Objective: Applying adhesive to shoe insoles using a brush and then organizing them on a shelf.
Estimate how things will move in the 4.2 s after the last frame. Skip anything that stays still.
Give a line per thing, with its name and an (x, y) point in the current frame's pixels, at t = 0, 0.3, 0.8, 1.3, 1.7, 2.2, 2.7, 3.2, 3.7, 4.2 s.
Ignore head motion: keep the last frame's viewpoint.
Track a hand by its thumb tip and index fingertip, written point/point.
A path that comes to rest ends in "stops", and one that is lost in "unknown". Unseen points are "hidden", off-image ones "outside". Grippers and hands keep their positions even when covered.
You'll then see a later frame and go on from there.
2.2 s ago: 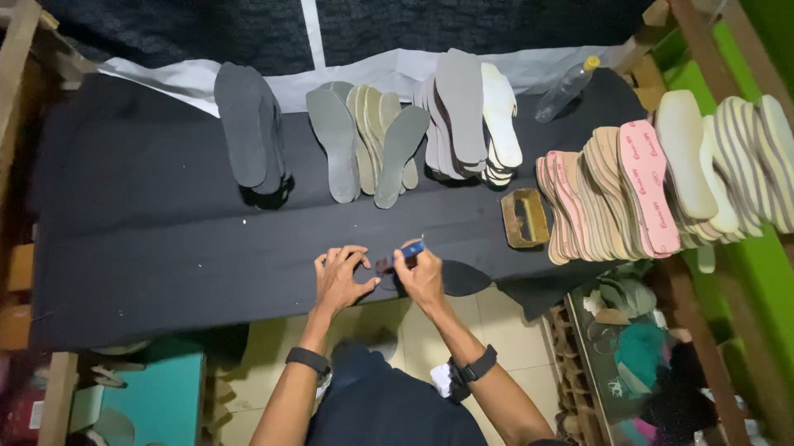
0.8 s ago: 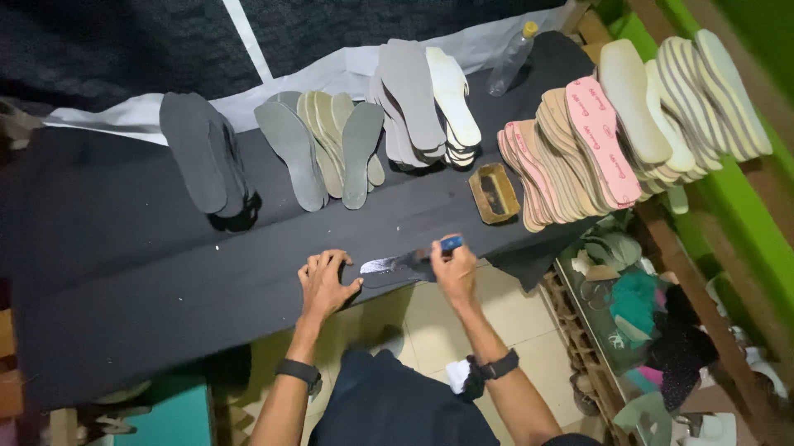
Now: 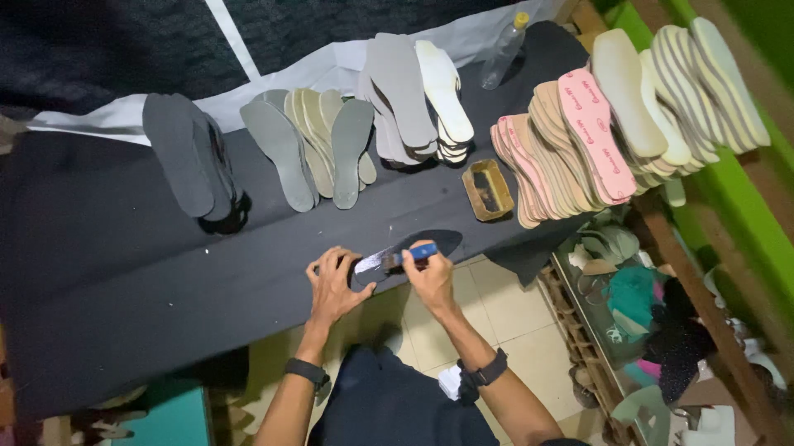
blue-handled glue brush: (411, 255) (410, 254) (400, 258) (392, 259) (418, 249) (434, 247) (422, 247) (435, 246) (429, 250) (421, 254)
right hand: (406, 252)/(413, 252) (402, 252)/(411, 250) (395, 256)/(402, 254) (389, 256)/(397, 255) (410, 245)/(418, 244) (427, 243)/(434, 244) (414, 245)/(422, 246) (425, 244)/(432, 248) (422, 248)/(429, 248) (412, 252)/(420, 252)

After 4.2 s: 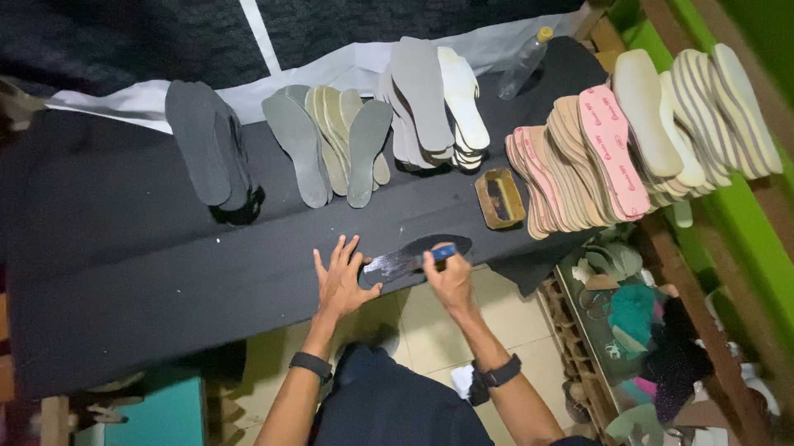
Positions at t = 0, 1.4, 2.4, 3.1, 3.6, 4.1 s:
blue-handled glue brush: (435, 255) (443, 254) (457, 253) (384, 272) (390, 272) (394, 272)
left hand: (378, 289)/(368, 262) (380, 288)/(369, 263) (375, 288)/(362, 261) (361, 290)/(355, 262) stops
right hand: (427, 253)/(434, 253) (434, 251)/(441, 251) (450, 249)/(457, 250) (375, 269)/(382, 270) (384, 267)/(391, 266) (386, 268)/(395, 268)

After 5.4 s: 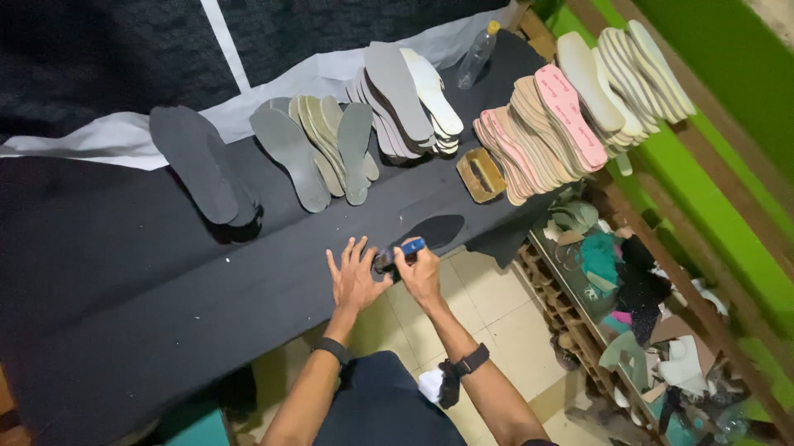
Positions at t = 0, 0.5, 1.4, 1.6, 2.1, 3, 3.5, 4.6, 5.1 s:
blue-handled glue brush: (402, 251) (400, 255) (402, 255) (411, 254) (413, 251) (429, 254) (431, 252) (414, 260) (408, 261)
left hand: (389, 279)/(375, 250) (389, 280)/(376, 250) (387, 280)/(373, 249) (387, 277)/(374, 248) (388, 279)/(374, 251) (386, 279)/(374, 250) (384, 273)/(376, 253) (375, 264)/(375, 257) (375, 263)/(375, 256)
right hand: (399, 248)/(406, 249) (394, 252)/(402, 251) (396, 251)/(404, 252) (404, 251)/(410, 253) (408, 249)/(414, 253) (424, 250)/(430, 252) (426, 248)/(433, 250) (409, 257)/(416, 259) (404, 258)/(411, 259)

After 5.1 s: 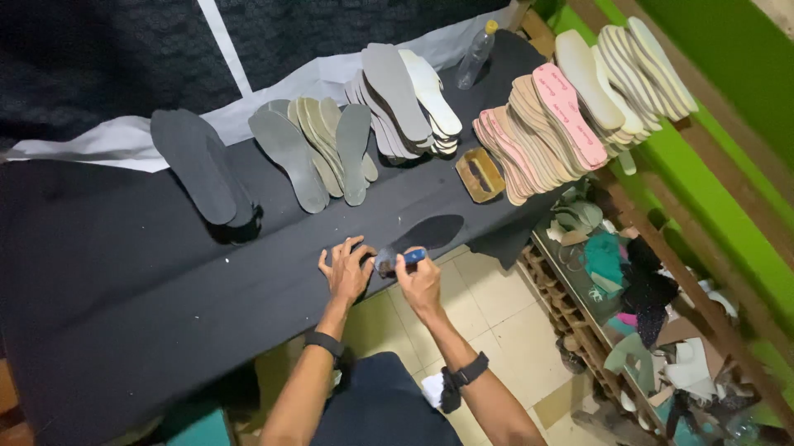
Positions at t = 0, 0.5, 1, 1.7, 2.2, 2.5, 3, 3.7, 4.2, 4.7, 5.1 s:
blue-handled glue brush: (404, 260) (407, 257) (427, 249) (408, 242) (468, 212) (434, 214) (456, 213) (440, 225) (487, 213) (471, 220) (471, 220)
left hand: (373, 263)/(373, 255) (372, 263)/(372, 256) (373, 263)/(372, 256) (372, 261)/(372, 254) (376, 257)/(375, 251) (393, 264)/(380, 251) (398, 268)/(383, 250) stops
right hand: (401, 257)/(408, 257) (404, 251)/(411, 253) (423, 246)/(427, 250) (409, 235)/(416, 235) (463, 206)/(470, 208) (429, 211)/(435, 211) (450, 211)/(455, 211) (435, 224)/(439, 222) (480, 211)/(486, 211) (464, 219)/(470, 217) (466, 218)/(471, 217)

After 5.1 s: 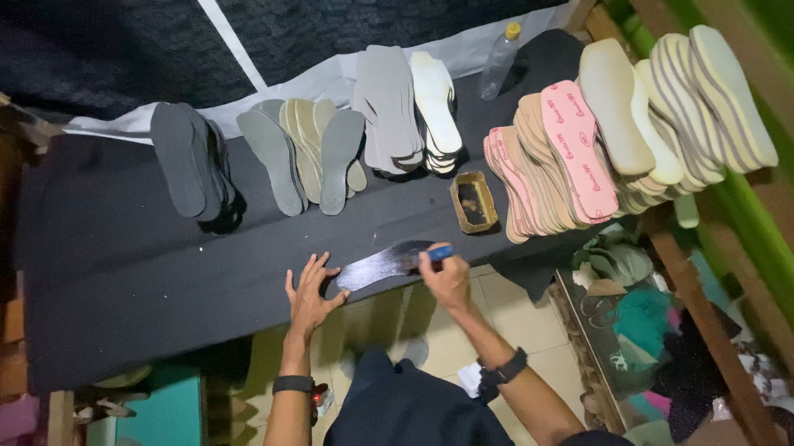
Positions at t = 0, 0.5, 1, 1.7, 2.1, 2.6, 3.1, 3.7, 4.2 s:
blue-handled glue brush: (429, 256) (461, 252) (462, 244) (378, 247) (462, 233) (356, 256) (351, 260) (363, 255) (464, 243)
left hand: (349, 295)/(338, 274) (348, 296)/(337, 275) (347, 296)/(336, 275) (345, 296)/(333, 276) (344, 296)/(332, 275) (345, 296)/(309, 254) (342, 298)/(309, 256) (339, 298)/(328, 275) (341, 297)/(331, 275)
right hand: (423, 254)/(430, 253) (454, 248)/(462, 249) (454, 242)/(464, 241) (367, 245)/(376, 243) (455, 228)/(463, 228) (344, 255)/(353, 251) (339, 260)/(347, 257) (350, 254)/(360, 250) (458, 238)/(467, 241)

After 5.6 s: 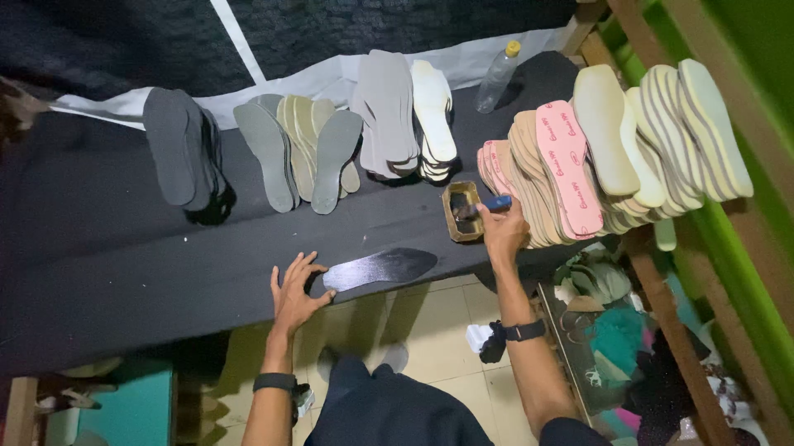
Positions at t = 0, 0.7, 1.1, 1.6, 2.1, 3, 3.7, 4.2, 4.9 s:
black pointed insole: (380, 269) (380, 269) (381, 266) (394, 285) (493, 433) outside hidden outside hidden
left hand: (336, 296)/(327, 273) (341, 301)/(328, 274) (355, 302)/(334, 279) (366, 328)/(345, 299) (462, 412)/(475, 398) outside outside outside outside
right hand: (481, 206)/(501, 199) (446, 274)/(452, 277) (396, 289)/(390, 287) (400, 292)/(404, 292) outside outside unknown

